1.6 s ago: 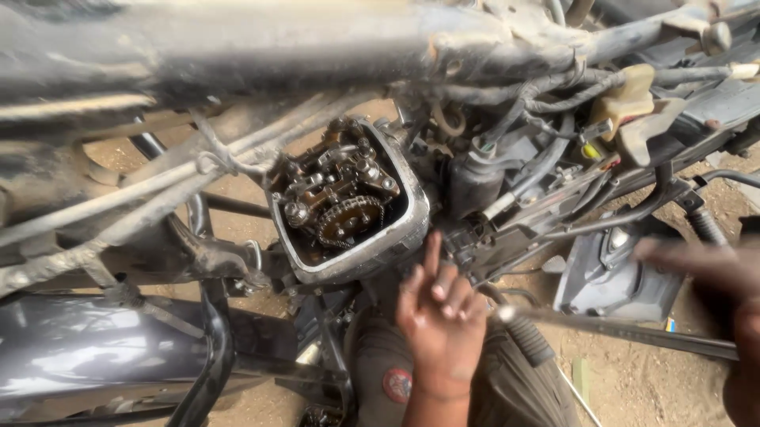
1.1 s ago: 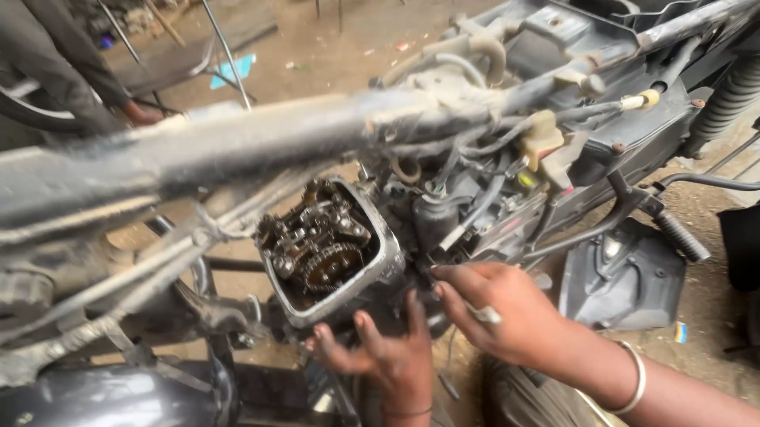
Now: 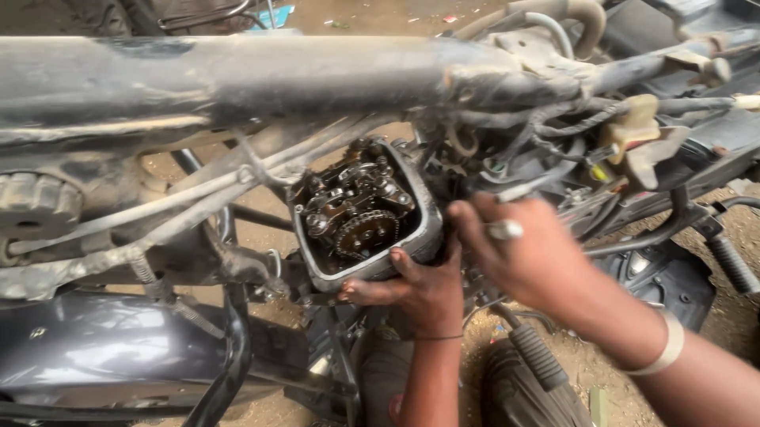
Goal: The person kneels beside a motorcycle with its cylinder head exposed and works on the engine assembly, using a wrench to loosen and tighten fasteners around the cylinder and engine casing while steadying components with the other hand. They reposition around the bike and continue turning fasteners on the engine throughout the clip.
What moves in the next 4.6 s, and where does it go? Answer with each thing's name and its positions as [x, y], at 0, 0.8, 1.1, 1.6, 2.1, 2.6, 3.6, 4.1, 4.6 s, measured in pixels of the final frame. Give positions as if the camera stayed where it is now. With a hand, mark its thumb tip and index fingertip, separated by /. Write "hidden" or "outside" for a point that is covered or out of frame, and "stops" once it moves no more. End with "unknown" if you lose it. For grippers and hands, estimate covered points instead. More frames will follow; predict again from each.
silver metal wrench: [496, 229] [484, 253] [491, 295] [524, 309] [469, 284] [472, 263] [531, 284] [518, 265] [474, 284]
left hand: [462, 222]/[394, 252] [460, 228]/[392, 250] [438, 237]/[394, 237] [442, 229]/[397, 238] [465, 229]/[456, 215] [469, 238]/[397, 245] [438, 256]/[409, 246] unknown
right hand: [455, 210]/[476, 238] [450, 238]/[463, 251] [467, 281]/[485, 279] [496, 290]/[485, 260] [458, 280]/[448, 238] [452, 259]/[444, 233] [509, 274]/[497, 250] [495, 259]/[485, 239] [474, 307]/[472, 289]

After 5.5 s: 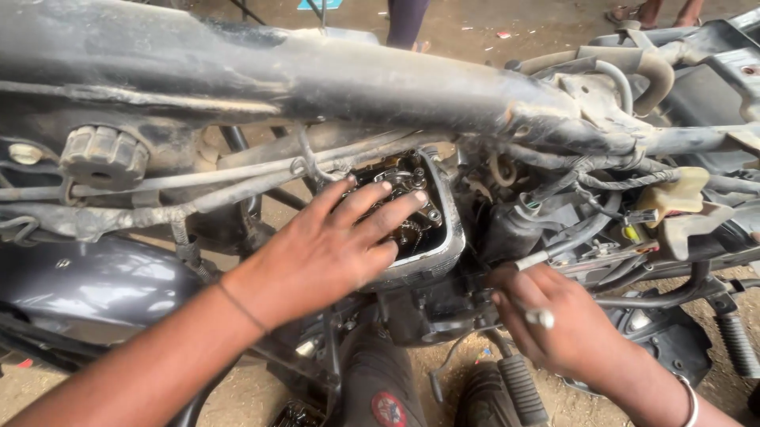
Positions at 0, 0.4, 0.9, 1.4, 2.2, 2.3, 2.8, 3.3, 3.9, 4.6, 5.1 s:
silver metal wrench: [531, 316] [527, 313] [500, 320] [512, 305] [525, 330] [506, 311] [495, 317] [535, 334] [497, 324] [503, 398] [510, 412]
left hand: [361, 253]/[376, 249] [370, 259]/[375, 256] [354, 257]/[376, 255] [350, 262]/[383, 255] [366, 260]/[382, 244] [367, 258]/[378, 246] [367, 249]/[380, 233] [372, 244]/[378, 231] [368, 244]/[376, 230] [489, 265]/[474, 258] [502, 242]/[503, 209]
right hand: [498, 303]/[499, 284] [497, 300]/[499, 287] [497, 332]/[496, 319] [487, 296]/[485, 277] [502, 310]/[499, 298] [484, 300]/[482, 278] [508, 346]/[494, 325] [513, 313]/[507, 304] [496, 352]/[490, 336] outside/[509, 424] outside

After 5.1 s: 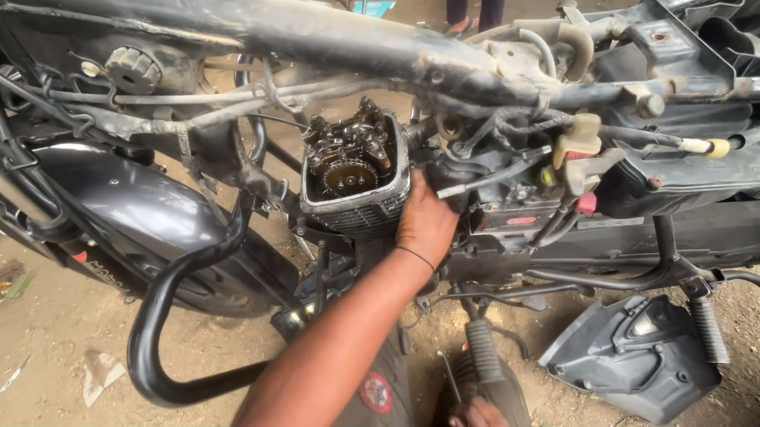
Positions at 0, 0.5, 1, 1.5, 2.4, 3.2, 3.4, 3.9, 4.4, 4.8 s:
silver metal wrench: [455, 389] [457, 387] [461, 386] [462, 389] [467, 404] [472, 347] [474, 355] [471, 363] stops
left hand: [445, 208]/[449, 179] [442, 213]/[443, 191] [442, 215]/[441, 200] [443, 216]/[445, 199] [437, 222]/[433, 216] [455, 212]/[463, 189] [453, 214]/[461, 194] [452, 220]/[462, 193] [451, 221]/[459, 196] [452, 222]/[452, 205]
right hand: [451, 410]/[456, 412] [454, 402]/[457, 405] [458, 403]/[461, 401] [459, 405]/[462, 400] [472, 415]/[476, 417] [460, 347]/[464, 345] [457, 354]/[461, 353] [457, 363]/[461, 359] [457, 363]/[463, 362] [458, 359]/[463, 355]

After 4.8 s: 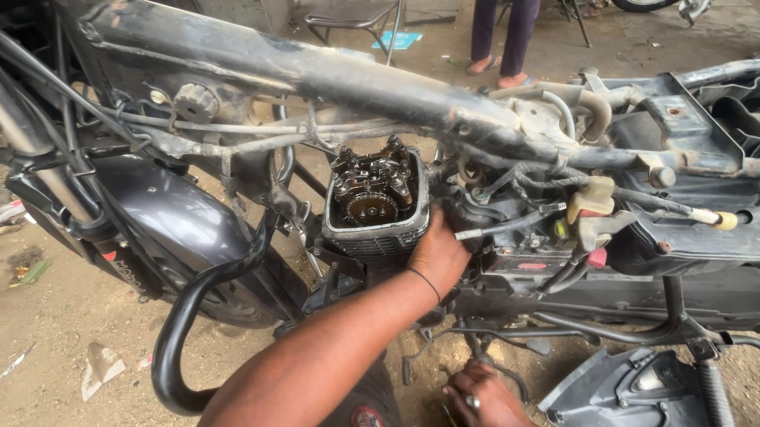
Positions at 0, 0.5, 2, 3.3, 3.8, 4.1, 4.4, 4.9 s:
silver metal wrench: [465, 396] [464, 397] [462, 389] [458, 390] [459, 387] [484, 414] outside outside
left hand: [452, 258]/[453, 241] [453, 252]/[460, 230] [450, 251]/[457, 229] [450, 248]/[456, 227] [446, 250]/[450, 234] [444, 252]/[451, 232] [447, 245]/[456, 222] [447, 241]/[455, 219]
right hand: [448, 391]/[453, 388] [448, 388]/[452, 386] [449, 387]/[451, 382] [445, 385]/[451, 385] [445, 381]/[452, 384] [460, 400]/[459, 402] outside outside

